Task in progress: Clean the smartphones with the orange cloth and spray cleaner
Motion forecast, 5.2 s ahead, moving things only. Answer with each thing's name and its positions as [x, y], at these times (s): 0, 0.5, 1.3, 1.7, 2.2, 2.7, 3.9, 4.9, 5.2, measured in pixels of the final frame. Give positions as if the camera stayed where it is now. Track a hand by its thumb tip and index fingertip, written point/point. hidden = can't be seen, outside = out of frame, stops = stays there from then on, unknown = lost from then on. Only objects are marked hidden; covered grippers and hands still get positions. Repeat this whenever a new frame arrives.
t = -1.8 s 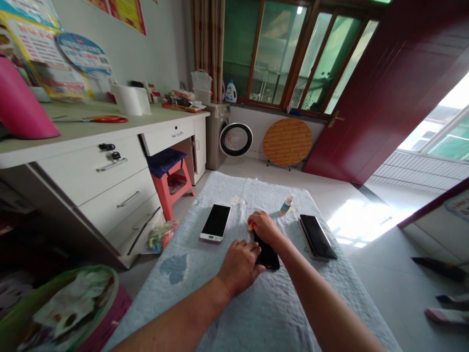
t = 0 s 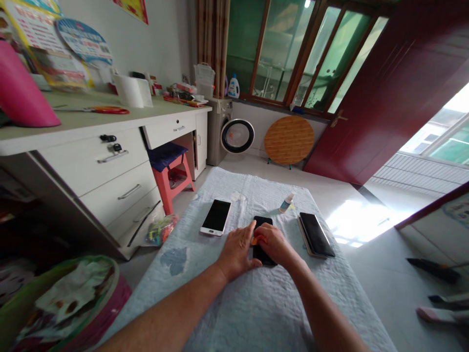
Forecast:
orange cloth: [255, 241] [260, 248] [261, 234] [263, 257] [268, 240] [254, 230] hidden [254, 266] [268, 271]
left hand: [261, 266]/[256, 223] [260, 266]/[259, 228] [261, 265]/[258, 229] [263, 265]/[258, 230] [259, 265]/[258, 231] [258, 264]/[253, 218] [257, 263]/[251, 218] [250, 252]/[263, 237] [245, 255]/[264, 246]
right hand: [261, 240]/[254, 241] [264, 247]/[259, 250] [266, 235]/[258, 237] [269, 258]/[260, 262] [272, 239]/[267, 241] [256, 231]/[250, 232] [252, 234]/[251, 242] [257, 262]/[253, 269] [269, 268]/[265, 276]

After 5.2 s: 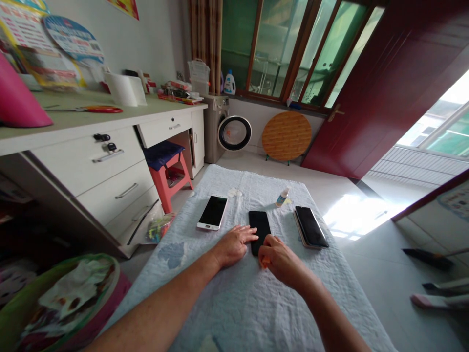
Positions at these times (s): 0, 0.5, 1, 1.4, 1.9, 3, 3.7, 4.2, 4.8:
orange cloth: [264, 263] [258, 256] [274, 255] [264, 257] [274, 242] [257, 209] [263, 233] [258, 208] [243, 212]
left hand: [241, 248]/[260, 239] [252, 258]/[261, 239] [254, 257]/[260, 239] [255, 256]/[261, 239] stops
right hand: [264, 259]/[261, 267] [261, 254]/[256, 260] [278, 256]/[273, 256] [270, 260]/[266, 257] [276, 245]/[273, 246] [259, 210]/[255, 210] [266, 232]/[260, 233] [260, 209]/[256, 209] [246, 211]/[243, 213]

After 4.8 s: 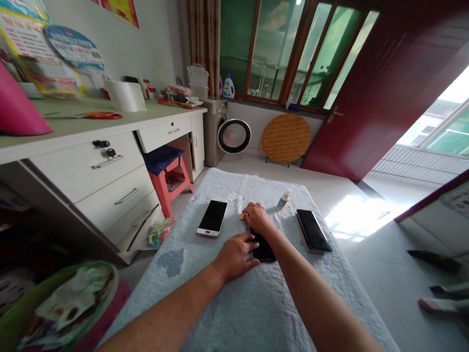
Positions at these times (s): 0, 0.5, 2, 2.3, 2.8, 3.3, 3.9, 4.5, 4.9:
black smartphone with white sticker: [262, 242] [263, 237] [263, 237] [263, 238] [264, 235] [251, 233] [255, 236] stops
orange cloth: [244, 216] [263, 212] [279, 248] [280, 245] [282, 239] [269, 242] [268, 244] [264, 234] [252, 241]
left hand: [260, 263]/[260, 245] [259, 263]/[260, 245] [258, 261]/[260, 243] [261, 264]/[257, 234] [261, 262]/[258, 230] [258, 252]/[254, 222] [256, 260]/[250, 225] [256, 265]/[250, 230] [256, 265]/[254, 240]
right hand: [247, 214]/[243, 217] [265, 212]/[261, 214] [280, 245]/[276, 245] [278, 244]/[275, 242] [281, 233]/[280, 234] [271, 238]/[266, 235] [269, 239]/[264, 237] [262, 233]/[262, 234] [258, 241]/[252, 244]

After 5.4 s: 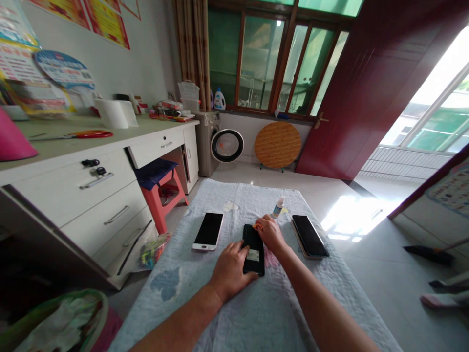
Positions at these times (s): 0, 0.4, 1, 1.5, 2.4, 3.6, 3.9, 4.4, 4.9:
orange cloth: [256, 226] [244, 224] [255, 223] [251, 223] [264, 259] [244, 222] [258, 224] [253, 248] [255, 228]
right hand: [258, 226]/[255, 228] [247, 222]/[244, 224] [257, 222]/[254, 224] [253, 221]/[251, 223] [264, 257]/[263, 261] [247, 221]/[243, 222] [261, 223]/[256, 224] [256, 248]/[251, 252] [258, 227]/[253, 230]

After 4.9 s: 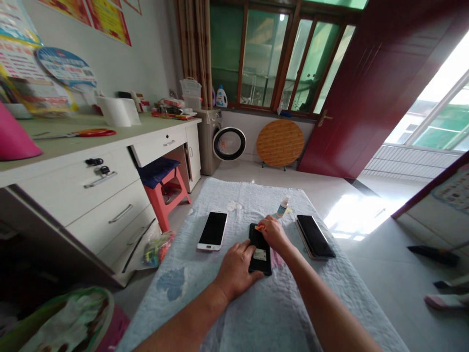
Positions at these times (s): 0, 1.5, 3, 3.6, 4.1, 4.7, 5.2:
orange cloth: [259, 228] hidden [269, 231] [265, 262] [262, 248] [257, 222] [260, 222]
left hand: [264, 276]/[258, 252] [259, 271]/[246, 229] [263, 275]/[256, 245] stops
right hand: [263, 227]/[258, 229] [247, 253]/[246, 258] [269, 229]/[266, 233] [268, 261]/[265, 270] [264, 245]/[263, 251] [260, 222]/[257, 225] [261, 222]/[257, 224]

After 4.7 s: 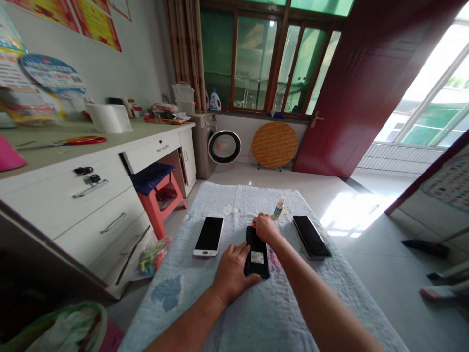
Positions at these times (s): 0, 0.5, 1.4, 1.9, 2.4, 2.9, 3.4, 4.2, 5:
orange cloth: [254, 225] [257, 224] [249, 226] [245, 227] [252, 227] [254, 226] [265, 231] [257, 230] hidden
left hand: [262, 279]/[254, 248] [261, 278]/[252, 248] [260, 277]/[251, 248] [261, 277]/[253, 256] [264, 277]/[254, 257] [264, 277]/[254, 256] [256, 277]/[255, 256] [251, 276]/[256, 256] [248, 273]/[250, 237]
right hand: [257, 225]/[254, 228] [258, 225]/[254, 227] [245, 237]/[245, 240] [249, 227]/[246, 230] [255, 227]/[252, 232] [256, 225]/[253, 228] [266, 229]/[264, 232] [258, 229]/[257, 232] [247, 270]/[244, 277]

